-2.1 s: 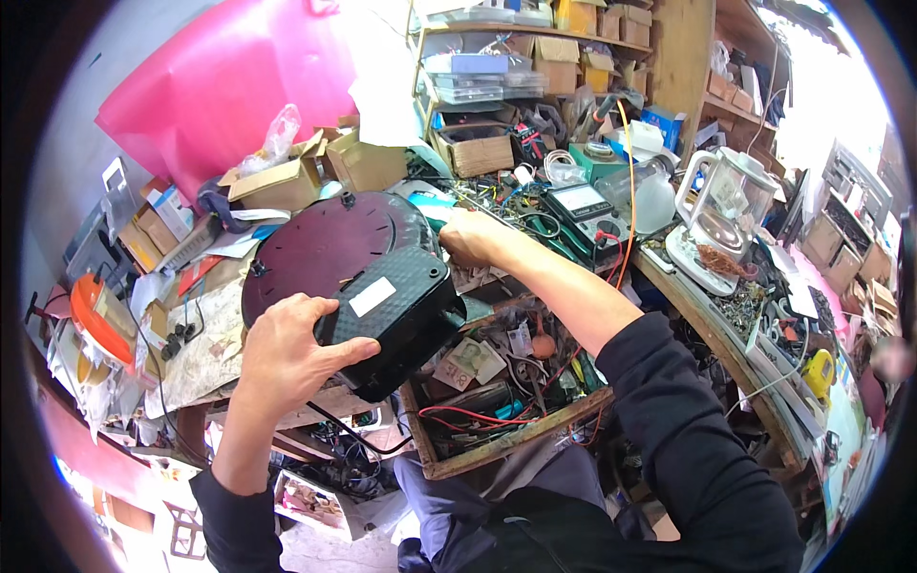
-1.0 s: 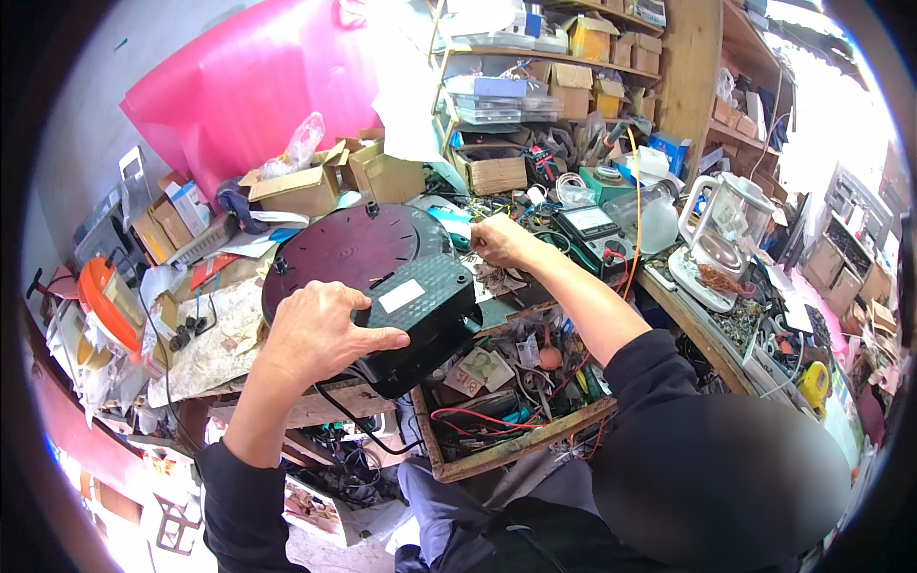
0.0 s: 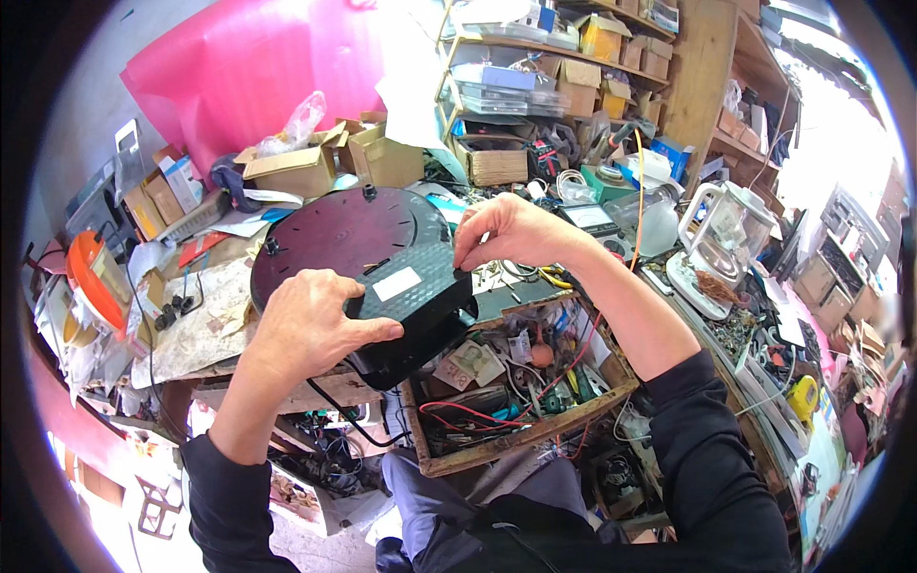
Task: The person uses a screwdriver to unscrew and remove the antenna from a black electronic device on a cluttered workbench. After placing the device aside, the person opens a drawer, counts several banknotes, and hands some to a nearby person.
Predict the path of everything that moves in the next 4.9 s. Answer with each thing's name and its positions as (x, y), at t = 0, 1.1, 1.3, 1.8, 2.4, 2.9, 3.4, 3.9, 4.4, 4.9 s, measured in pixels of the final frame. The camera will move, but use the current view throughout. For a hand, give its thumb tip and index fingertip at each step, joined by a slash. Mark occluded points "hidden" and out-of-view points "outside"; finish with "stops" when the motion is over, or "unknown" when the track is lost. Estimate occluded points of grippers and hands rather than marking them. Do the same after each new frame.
long screwdriver with black and yellow handle: hidden (531, 242) (529, 243) (533, 212) (582, 85) (538, 84) (483, 80) (466, 82) stops
right hand: (468, 270)/(457, 264) (538, 238)/(537, 235) (537, 244)/(536, 240) (540, 221)/(533, 211) (574, 76)/(559, 83) (538, 38)/(525, 74) (467, 42)/(466, 67) (446, 59)/(444, 75) (444, 82)/(450, 83) (434, 75)/(438, 84)

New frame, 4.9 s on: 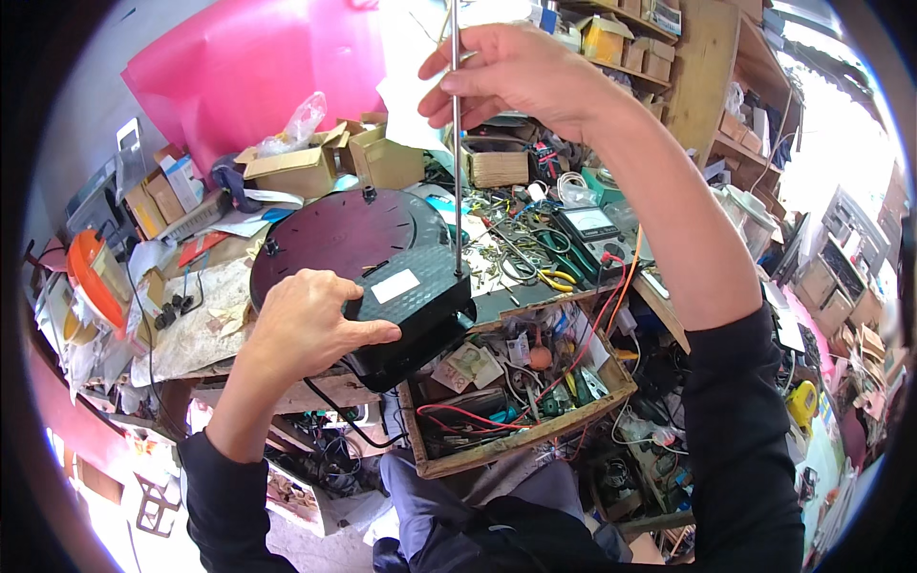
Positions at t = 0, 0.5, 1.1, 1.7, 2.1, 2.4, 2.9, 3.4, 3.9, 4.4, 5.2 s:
long screwdriver with black and yellow handle: (456, 83) (457, 83) (450, 95) (443, 98) (450, 103) (450, 104) (420, 99) (416, 108) (525, 213) (540, 219) (545, 215)
left hand: (395, 339)/(349, 299) (391, 339)/(345, 296) (388, 339)/(344, 294) (385, 337)/(342, 294) (389, 337)/(343, 296) (386, 336)/(343, 299) (348, 340)/(330, 292) (344, 351)/(322, 297) (352, 348)/(330, 297) (361, 347)/(330, 299) (364, 342)/(335, 294)
right hand: (429, 79)/(433, 88) (436, 83)/(439, 93) (437, 99)/(437, 100) (428, 104)/(427, 106) (432, 113)/(438, 118) (430, 118)/(442, 124) (407, 121)/(401, 118) (402, 135)/(417, 137) (507, 233)/(522, 218) (536, 238)/(536, 224) (534, 235)/(543, 222)

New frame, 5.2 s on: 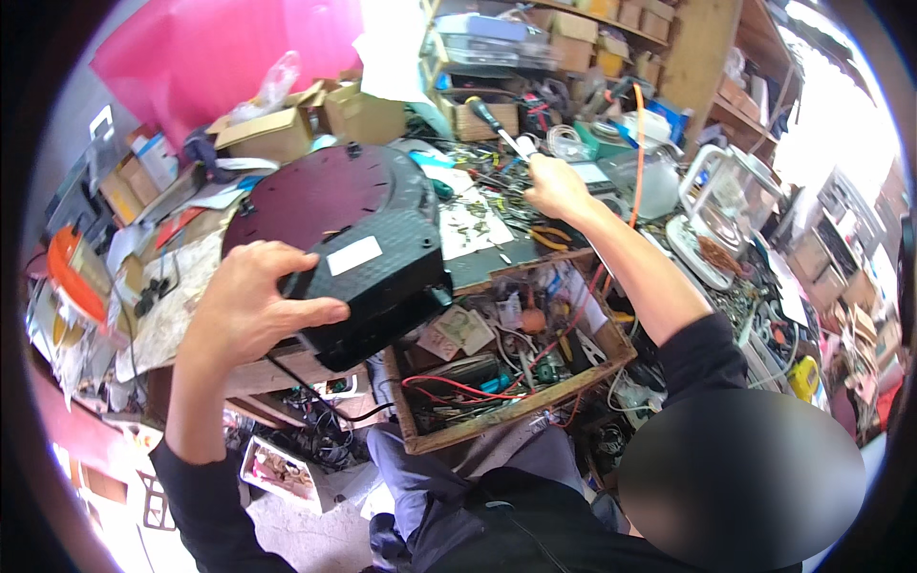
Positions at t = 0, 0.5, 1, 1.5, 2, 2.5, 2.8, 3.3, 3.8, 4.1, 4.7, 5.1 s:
black round electric appliance with cord: (341, 248) (303, 252) (311, 248) (273, 256) (274, 252) (275, 249) stops
long screwdriver with black and yellow handle: (536, 170) (495, 261) (492, 240) (372, 278) (355, 276) (378, 282) (475, 239) (518, 191) (496, 192) (518, 165) (532, 105) (453, 60)
left hand: (338, 317)/(306, 265) (368, 301)/(324, 288) (328, 280)/(298, 251) (207, 310)/(210, 264) (206, 317)/(207, 270) (242, 316)/(226, 269) (248, 314)/(228, 269) (252, 312)/(231, 267) (256, 312)/(234, 268) (259, 309)/(235, 268) (263, 303)/(235, 265) (266, 301)/(222, 244)
right hand: (523, 192)/(533, 178) (468, 289)/(490, 272) (449, 271)/(462, 246) (342, 311)/(364, 296) (339, 309)/(350, 297) (369, 307)/(374, 291) (436, 251)/(451, 241) (495, 213)/(511, 197) (479, 219)/(491, 197) (485, 161)/(502, 172) (526, 77)/(522, 99) (453, 23)/(443, 47)

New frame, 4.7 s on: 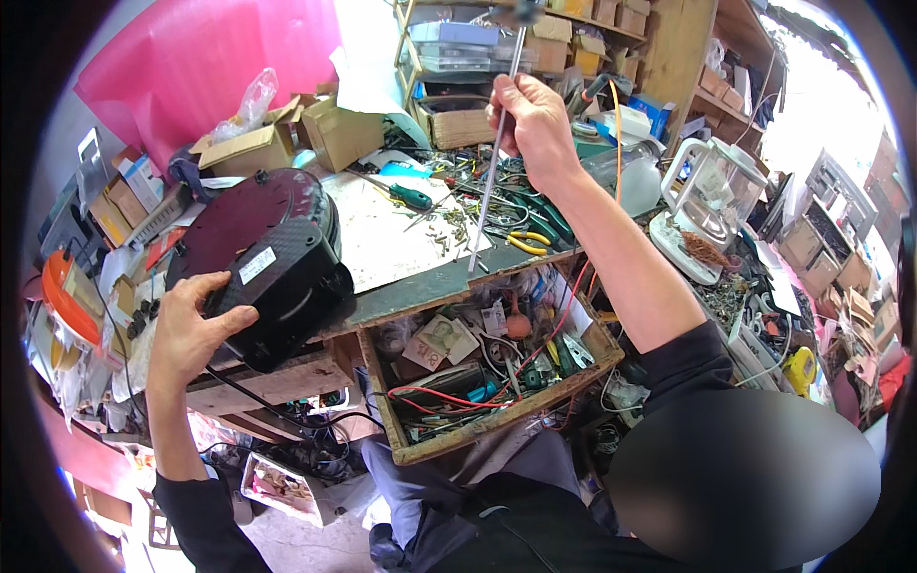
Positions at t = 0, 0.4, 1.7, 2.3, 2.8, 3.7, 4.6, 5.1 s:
black round electric appliance with cord: (266, 261) (265, 262) (244, 270) stops
long screwdriver with black and yellow handle: (506, 107) (419, 68) (173, 115) (159, 129) (156, 132) (126, 169) (134, 170) (139, 167)
left hand: (249, 315)/(222, 279) (252, 314)/(209, 258) (263, 317)/(188, 269) (267, 317)/(199, 272) (263, 318)/(204, 271) (239, 327)/(217, 279) stops
right hand: (499, 79)/(496, 102) (417, 31)/(409, 55) (153, 117)/(174, 135) (141, 137)/(164, 143) (143, 162)/(167, 157) (132, 203)/(143, 203) (132, 207)/(148, 195) (144, 200)/(154, 199)

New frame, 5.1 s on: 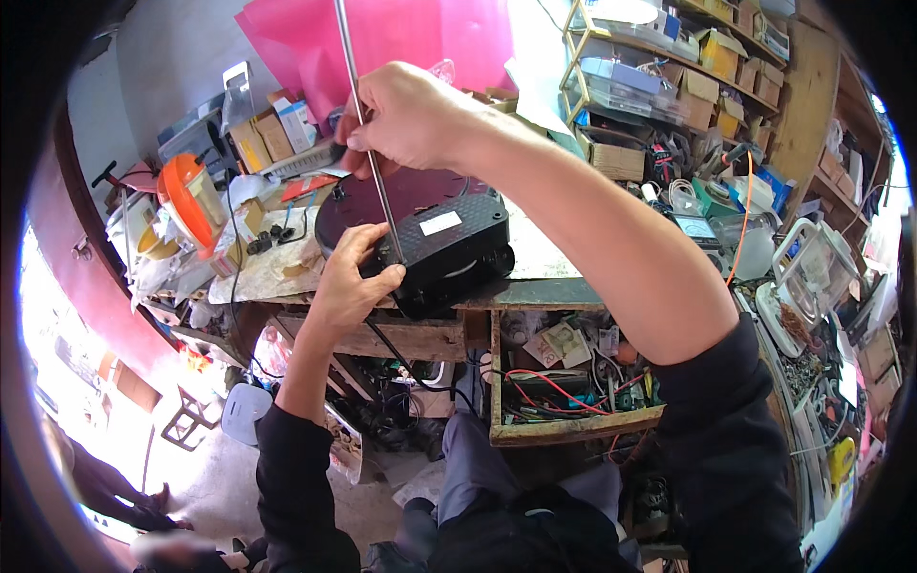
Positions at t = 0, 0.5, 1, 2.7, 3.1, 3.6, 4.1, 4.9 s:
long screwdriver with black and yellow handle: (357, 100) (367, 96) (357, 95) (345, 104) (379, 104) (388, 110) (624, 170) (623, 248)
left hand: (398, 269)/(388, 225) (397, 270)/(388, 225) (387, 271)/(384, 230) (376, 273)/(379, 233) (394, 270)/(391, 231) (396, 268)/(391, 232) (331, 250)/(316, 233) (333, 209)/(349, 220)
right hand: (356, 130)/(364, 133) (363, 127)/(377, 129) (357, 152)/(371, 141) (361, 163)/(371, 160) (376, 163)/(396, 157) (381, 160)/(390, 159) (620, 173)/(627, 176) (599, 285)/(602, 272)

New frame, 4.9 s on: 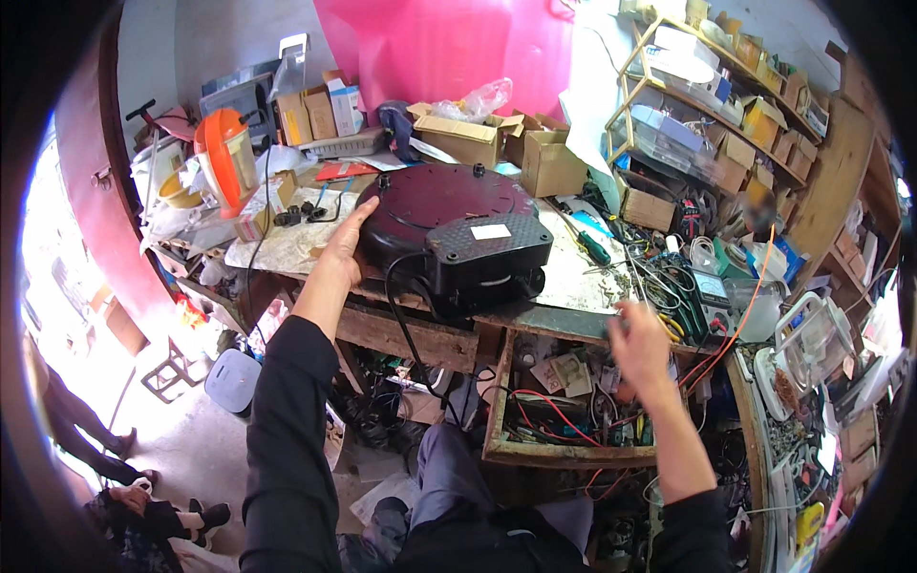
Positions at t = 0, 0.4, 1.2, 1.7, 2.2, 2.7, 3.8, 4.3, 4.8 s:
black round electric appliance with cord: (456, 233) (461, 236) (372, 298) (106, 354) (106, 386) (106, 418) (131, 375) (144, 353) (144, 353)
left hand: (376, 197)/(387, 212) (387, 206)/(396, 215) (239, 367)/(250, 334) unknown
right hand: (614, 323)/(620, 312) (464, 401)/(471, 398) (465, 402)/(473, 397) (465, 406)/(470, 403) (478, 405)/(482, 400) (482, 404)/(480, 399) (484, 409)/(482, 404) stops

